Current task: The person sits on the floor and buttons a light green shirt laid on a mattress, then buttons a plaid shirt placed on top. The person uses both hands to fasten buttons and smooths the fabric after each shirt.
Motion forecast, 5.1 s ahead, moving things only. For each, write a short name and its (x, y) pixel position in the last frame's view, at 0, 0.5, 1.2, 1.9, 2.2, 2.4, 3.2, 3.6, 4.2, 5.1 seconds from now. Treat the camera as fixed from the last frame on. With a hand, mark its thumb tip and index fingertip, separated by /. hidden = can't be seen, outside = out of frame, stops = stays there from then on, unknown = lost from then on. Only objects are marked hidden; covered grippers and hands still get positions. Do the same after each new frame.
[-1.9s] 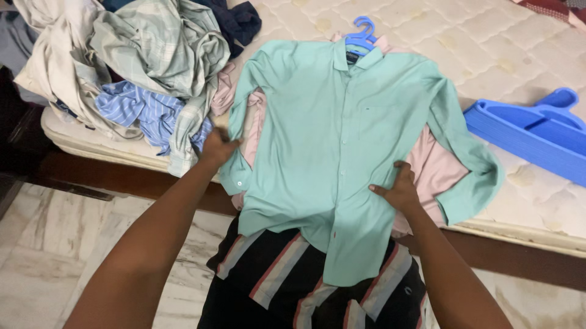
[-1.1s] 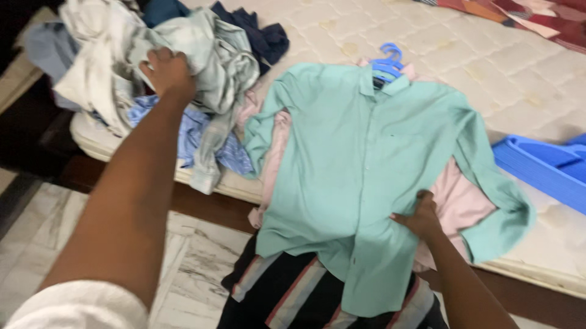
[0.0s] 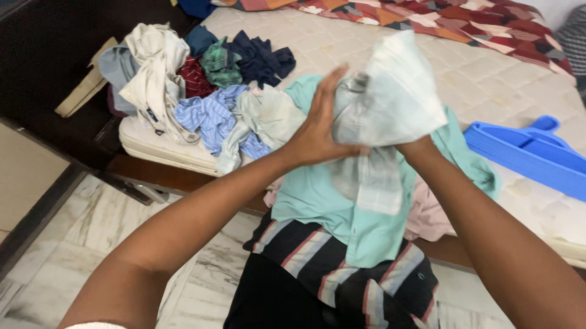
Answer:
pale green plaid shirt: (371, 119) (373, 134) (354, 180) (349, 175) (359, 181) (358, 180) (371, 158) (362, 214) (348, 207) (337, 217)
left hand: (368, 150)/(343, 68) (341, 97)/(350, 92) (367, 156)/(358, 140) (389, 109)/(381, 111) (374, 142)/(367, 122) (338, 136)/(334, 127) (299, 93)/(291, 95) (319, 97)/(313, 98) (309, 104)/(307, 106) (305, 170)/(303, 142)
right hand: (369, 108)/(378, 84) (412, 125)/(412, 123) (410, 127)/(406, 139) (365, 131)/(382, 94) (397, 110)/(398, 115) (430, 113)/(428, 119) (538, 118)/(529, 120) (475, 111)/(475, 110) (438, 122)/(441, 118) (379, 185)/(396, 157)

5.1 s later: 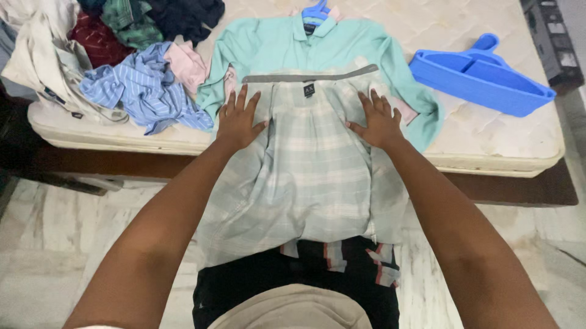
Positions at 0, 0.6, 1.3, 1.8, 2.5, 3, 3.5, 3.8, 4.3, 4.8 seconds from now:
pale green plaid shirt: (307, 169) (312, 162) (311, 143) (308, 142) (312, 174) (312, 170) (304, 159) (299, 180) (292, 175) (295, 160)
blue plastic hanger: (481, 66) (481, 66) (461, 62) (379, 21) (274, 100) (288, 108) (295, 109) (290, 109) (290, 106) (297, 88)
left hand: (266, 124)/(258, 92) (296, 111)/(289, 90) (296, 118)/(292, 104) (287, 90)/(295, 88) (220, 124)/(223, 125) (237, 123)/(240, 123) (256, 123)/(259, 122) (252, 114)/(251, 113) (222, 97)/(218, 99) (273, 83)/(273, 77)
right hand: (347, 127)/(362, 93) (454, 92)/(457, 81) (463, 95)/(466, 93) (391, 74)/(388, 71) (360, 89)/(376, 80) (365, 78)/(370, 74) (331, 103)/(328, 92) (313, 135)/(310, 126) (326, 132)/(319, 125) (318, 118)/(315, 115)

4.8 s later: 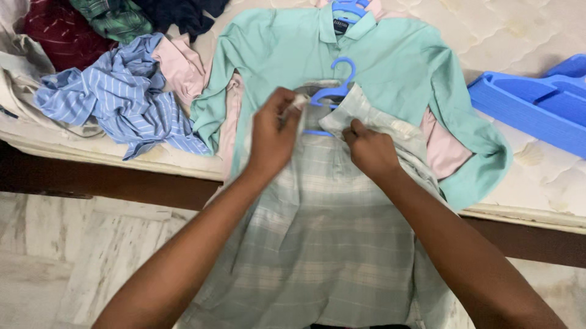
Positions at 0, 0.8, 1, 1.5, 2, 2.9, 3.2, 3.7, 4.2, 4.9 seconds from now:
pale green plaid shirt: (320, 215) (312, 200) (311, 195) (305, 195) (324, 207) (333, 212) (336, 211) (330, 211) (331, 211) (334, 222)
blue plastic hanger: (330, 102) (322, 76) (323, 72) (325, 72) (337, 80) stops
left hand: (298, 110)/(299, 100) (258, 216)/(251, 200) (247, 220)/(239, 194) (215, 309)/(211, 274) (345, 189)/(350, 181) (347, 92)/(338, 94) (343, 89)/(338, 89) (339, 112)/(331, 88) (329, 115)/(325, 96) (300, 152)/(302, 128)
right hand: (353, 140)/(349, 135) (346, 111)/(342, 107) (342, 106)/(340, 104) (342, 111)/(341, 108) (358, 131)/(374, 108) (403, 177)/(401, 153) (382, 196)/(399, 179) (375, 178)/(385, 171) (374, 283)/(367, 243) outside/(314, 306)

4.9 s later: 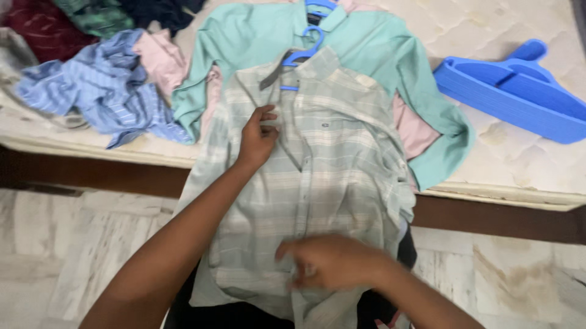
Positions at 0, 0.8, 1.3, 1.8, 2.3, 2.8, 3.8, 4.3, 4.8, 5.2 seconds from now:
pale green plaid shirt: (302, 187) (303, 183) (305, 168) (305, 157) (308, 164) stops
left hand: (274, 130)/(273, 107) (291, 125)/(297, 101) (297, 116)/(297, 101) (300, 122)/(300, 85) (302, 130)/(301, 110) (298, 136)/(300, 125) (306, 124)/(305, 116) (305, 124)/(304, 118) (306, 122)/(304, 117) (310, 122)/(304, 116)
right hand: (295, 287)/(282, 260) (305, 116)/(310, 99) (319, 119)/(319, 124) (320, 122)/(323, 116) (316, 132)/(322, 130) (318, 131)/(318, 129) (313, 126)/(314, 126) (312, 127)/(312, 126) (311, 124)/(311, 121) (308, 124)/(312, 121)

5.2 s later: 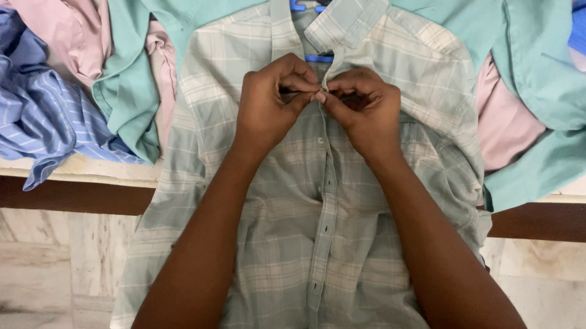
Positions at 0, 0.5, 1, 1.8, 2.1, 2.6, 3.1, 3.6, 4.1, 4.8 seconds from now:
pale green plaid shirt: (325, 169) (325, 172) (322, 167) (324, 164) (321, 158) (325, 155) (322, 115) (318, 135) (318, 149) (317, 145)
blue plastic hanger: (307, 6) (307, 6) (307, 6) (307, 6) (307, 6) outside outside outside stops
left hand: (322, 92)/(312, 80) (323, 95)/(346, 71) (318, 93)/(317, 89) (318, 87)/(323, 79) (317, 76)/(319, 74) (254, 12)/outside unknown
right hand: (320, 94)/(326, 88) (323, 101)/(334, 95) (329, 93)/(332, 83) (328, 93)/(333, 88) (326, 90)/(328, 82) (410, 12)/outside outside (336, 74)/(342, 66) (330, 83)/(332, 80) (332, 80)/(339, 76)

